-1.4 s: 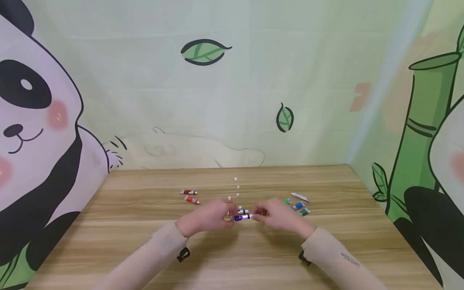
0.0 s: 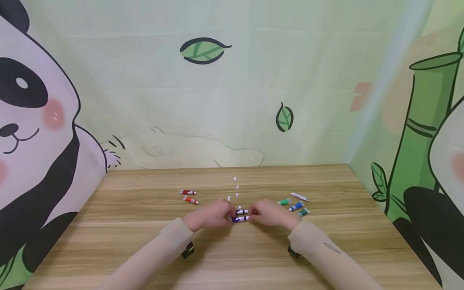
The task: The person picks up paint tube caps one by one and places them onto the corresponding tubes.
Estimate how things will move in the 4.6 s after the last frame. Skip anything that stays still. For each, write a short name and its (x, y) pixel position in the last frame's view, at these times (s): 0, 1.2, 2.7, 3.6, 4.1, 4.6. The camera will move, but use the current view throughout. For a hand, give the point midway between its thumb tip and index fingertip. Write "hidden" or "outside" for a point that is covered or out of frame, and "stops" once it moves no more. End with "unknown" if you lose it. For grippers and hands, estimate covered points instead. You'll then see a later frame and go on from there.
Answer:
left hand: (229, 215) (226, 208) (178, 197) (181, 199) (186, 196) (190, 198)
right hand: (245, 213) (247, 209) (234, 198) (233, 203) (235, 204) (240, 205)

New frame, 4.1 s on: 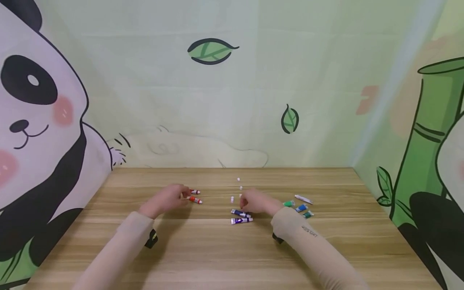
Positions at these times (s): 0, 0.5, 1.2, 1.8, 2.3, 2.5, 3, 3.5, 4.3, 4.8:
orange-red paint tube: (194, 200) (195, 200) (195, 202) (195, 204) (194, 204) (193, 200) (190, 181) (196, 174) (209, 168) (210, 168)
small white cap: hidden hidden hidden hidden hidden hidden hidden hidden (259, 209) (255, 186)
left hand: (190, 195) (194, 197) (193, 197) (193, 202) (193, 201) (192, 197) (190, 182) (195, 175) (206, 170) (206, 170)
right hand: (238, 205) (244, 205) (247, 206) (251, 206) (252, 206) (253, 206) (255, 206) (255, 206) (256, 201) (251, 182)

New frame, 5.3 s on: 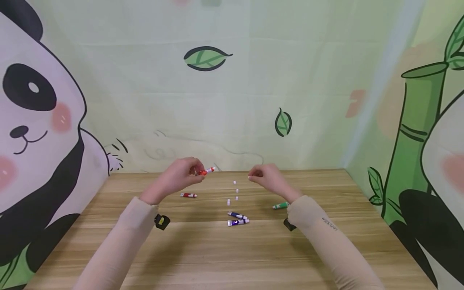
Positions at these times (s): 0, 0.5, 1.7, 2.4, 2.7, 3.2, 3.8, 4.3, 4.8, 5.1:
orange-red paint tube: (207, 172) (211, 171) (225, 176) (228, 177) (229, 177) (230, 179) (229, 177) (230, 179) stops
small white cap: (249, 176) (250, 165) (237, 175) (240, 177) (241, 175) (243, 177) (242, 175) (243, 177) stops
left hand: (203, 174) (207, 174) (219, 178) (222, 179) (224, 179) stops
right hand: (245, 175) (246, 166) (234, 173) (236, 175) (238, 173) (238, 174) (238, 179) stops

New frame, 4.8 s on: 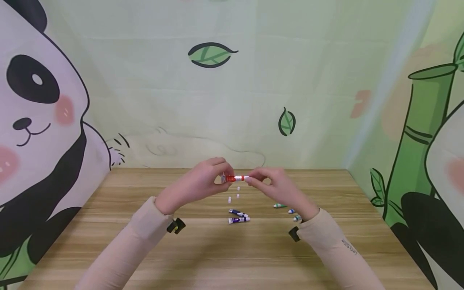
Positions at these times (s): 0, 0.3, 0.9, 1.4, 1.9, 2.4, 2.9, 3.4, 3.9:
orange-red paint tube: (233, 179) (234, 179) (235, 180) (235, 181) (236, 179) (237, 181) (238, 180) (239, 182) (239, 191)
small white cap: (246, 178) (247, 178) (248, 179) (249, 179) (249, 177) (249, 178) (251, 178) (252, 180) (251, 189)
left hand: (229, 178) (229, 179) (230, 180) (231, 181) (230, 179) (230, 182) (232, 182) (233, 183) (232, 190)
right hand: (242, 179) (243, 178) (244, 179) (243, 179) (244, 177) (244, 179) (246, 178) (247, 180) (246, 187)

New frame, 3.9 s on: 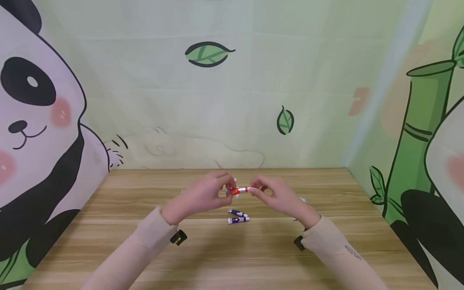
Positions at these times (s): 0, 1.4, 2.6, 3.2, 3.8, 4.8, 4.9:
orange-red paint tube: (238, 191) (240, 223) stops
small white cap: (250, 189) (250, 221) (249, 227) stops
left hand: (231, 190) (233, 217) (232, 223) (232, 222) (231, 222) (214, 206) (207, 203)
right hand: (245, 187) (246, 216) (245, 221) (246, 220) (246, 219) (248, 207) (246, 205)

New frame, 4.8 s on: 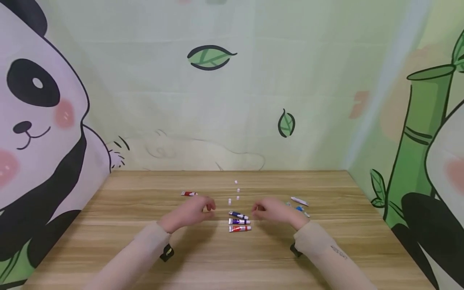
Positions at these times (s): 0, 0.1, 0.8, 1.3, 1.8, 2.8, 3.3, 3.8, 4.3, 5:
left hand: (214, 207) (208, 205) (191, 192) (194, 187) (195, 190) (194, 197) stops
right hand: (249, 209) (247, 207) (241, 205) (243, 203) (245, 204) (240, 199) (232, 197) (227, 198) (226, 199) (226, 202)

